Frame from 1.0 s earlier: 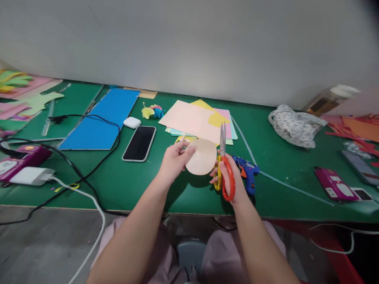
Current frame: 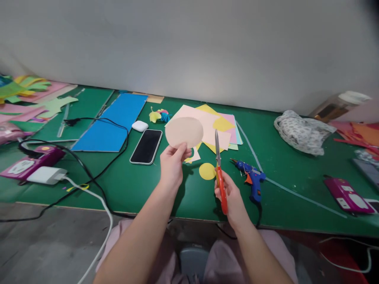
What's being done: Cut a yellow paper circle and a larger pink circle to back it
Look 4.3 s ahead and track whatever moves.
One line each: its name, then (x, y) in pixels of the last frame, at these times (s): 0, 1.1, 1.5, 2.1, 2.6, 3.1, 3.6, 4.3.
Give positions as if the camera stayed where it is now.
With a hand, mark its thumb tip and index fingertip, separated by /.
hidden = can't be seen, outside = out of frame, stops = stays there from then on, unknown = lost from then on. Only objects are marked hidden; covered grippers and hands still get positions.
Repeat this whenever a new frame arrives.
large pale pink paper circle: (184, 133) (198, 143) (195, 142) (197, 143) (196, 142) (195, 140) (194, 137) (194, 133)
left hand: (189, 143)/(185, 144) (211, 154)/(208, 152) (210, 152)/(206, 150) (211, 153)/(208, 151) (210, 152)/(207, 151) (208, 151)/(204, 149) (205, 149)/(196, 146) (201, 148)/(190, 140)
right hand: (212, 185)/(215, 170) (212, 185)/(210, 172) (217, 180)/(208, 174) (212, 186)/(208, 174) (214, 186)/(208, 172) (213, 186)/(208, 174) stops

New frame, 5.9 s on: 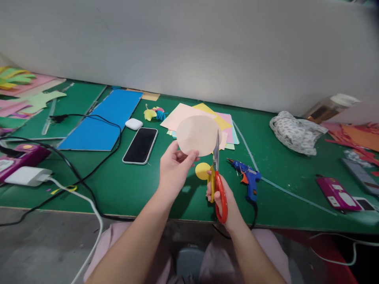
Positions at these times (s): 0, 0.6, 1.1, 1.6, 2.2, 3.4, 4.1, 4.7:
large pale pink paper circle: (198, 136) (198, 137) (196, 134) (193, 133) (200, 140) (196, 138) (197, 141) (190, 139)
left hand: (198, 151)/(191, 143) (199, 152)/(192, 146) (194, 149)/(185, 139) (190, 147)/(179, 135) (196, 154)/(190, 141) (190, 148)/(182, 138) (190, 149)/(182, 139) (180, 143)/(173, 136)
right hand: (217, 180)/(206, 172) (216, 185)/(207, 173) (215, 185)/(206, 175) (210, 186)/(205, 176) (218, 180)/(208, 173) (216, 181)/(208, 174) (216, 182)/(209, 174) (211, 184)/(207, 177)

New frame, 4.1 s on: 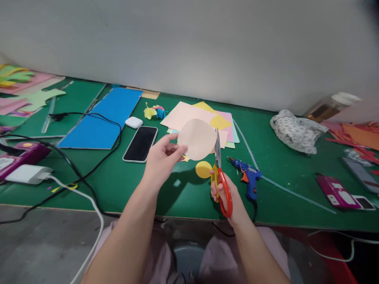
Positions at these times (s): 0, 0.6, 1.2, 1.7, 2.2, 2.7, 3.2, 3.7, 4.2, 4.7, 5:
scissors with red and yellow handles: (219, 170) (215, 171) (213, 171) (225, 167) (235, 166) (230, 166) (242, 165) (223, 170) (219, 171) stops
large pale pink paper circle: (197, 139) (190, 137) (184, 135) (198, 141) (208, 165) (199, 163) (214, 172) (197, 147) (196, 149) (193, 147) (193, 147)
left hand: (190, 147)/(182, 138) (180, 142)/(174, 134) (172, 138)/(169, 134) (185, 152)/(194, 150) (200, 159)/(198, 136) (196, 152)/(185, 132) (215, 171)/(210, 150) (200, 156)/(184, 129) (198, 157)/(183, 127) (195, 156)/(180, 126) (195, 157)/(180, 126)
right hand: (216, 180)/(209, 173) (211, 182)/(207, 175) (208, 182)/(205, 178) (224, 178)/(213, 171) (219, 176)/(221, 170) (220, 176)/(219, 167) (221, 176)/(228, 165) (216, 181)/(215, 167) (211, 184)/(210, 170) stops

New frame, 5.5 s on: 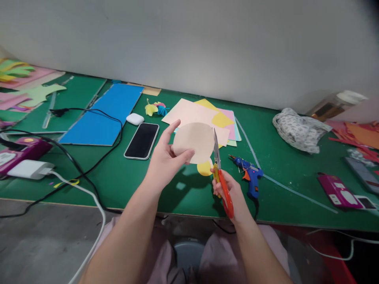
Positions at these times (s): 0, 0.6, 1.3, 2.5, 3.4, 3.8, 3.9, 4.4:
large pale pink paper circle: (194, 143) (190, 140) (187, 138) (191, 142) (185, 138) (188, 141) (188, 140) (191, 144)
left hand: (194, 152)/(179, 122) (189, 148)/(172, 120) (186, 145)/(167, 118) (188, 148)/(172, 119) (180, 141)/(160, 115) (184, 144)/(166, 117) (183, 144)/(165, 117) (185, 148)/(170, 119)
right hand: (213, 181)/(209, 170) (212, 181)/(208, 173) (209, 181)/(208, 175) (216, 182)/(208, 173) (211, 182)/(207, 177) (217, 188)/(206, 174) (217, 187)/(206, 174) (216, 184)/(207, 172)

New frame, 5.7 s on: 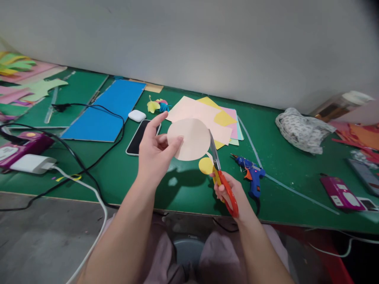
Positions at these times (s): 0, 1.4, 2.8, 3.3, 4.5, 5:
scissors with red and yellow handles: (219, 170) (270, 166) (283, 169) (278, 167) (252, 136) (219, 155)
large pale pink paper circle: (189, 140) (233, 163) (243, 161) (239, 161) (205, 138) (190, 134)
small yellow paper circle: (206, 165) (208, 165) (205, 202) (240, 152) (205, 140) (192, 134)
left hand: (183, 139)/(165, 113) (209, 168)/(210, 151) (206, 215)/(214, 210) (241, 146)/(229, 149) (206, 139)/(185, 117) (193, 133)/(176, 118)
right hand: (216, 182)/(209, 176) (241, 170)/(251, 164) (252, 169)/(260, 165) (249, 171)/(259, 164) (229, 145)/(234, 139) (207, 162)/(214, 153)

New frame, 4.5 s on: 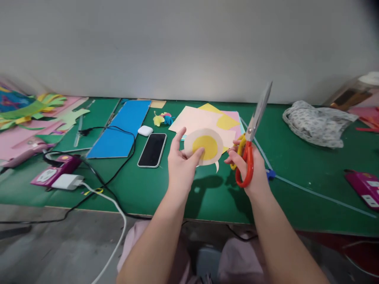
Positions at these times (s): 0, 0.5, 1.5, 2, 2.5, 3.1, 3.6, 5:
scissors with red and yellow handles: (248, 140) (220, 161) (251, 152) (249, 152) (248, 153) (248, 153) (248, 153) (226, 169)
large pale pink paper circle: (204, 147) (189, 144) (220, 160) (218, 161) (218, 161) (218, 162) (219, 161) (178, 142)
small yellow paper circle: (205, 148) (191, 144) (220, 159) (219, 160) (218, 161) (219, 161) (219, 160) (179, 142)
left hand: (204, 148)/(183, 129) (191, 143)/(176, 130) (222, 160)/(210, 145) (221, 160)/(209, 146) (221, 161)/(210, 148) (221, 160)/(208, 147) (221, 160)/(209, 147) (180, 142)/(164, 138)
right hand: (226, 151)/(232, 144) (209, 168)/(217, 159) (227, 159)/(234, 154) (225, 160)/(233, 155) (225, 160)/(232, 156) (225, 160)/(232, 155) (224, 160)/(232, 155) (213, 175)/(215, 165)

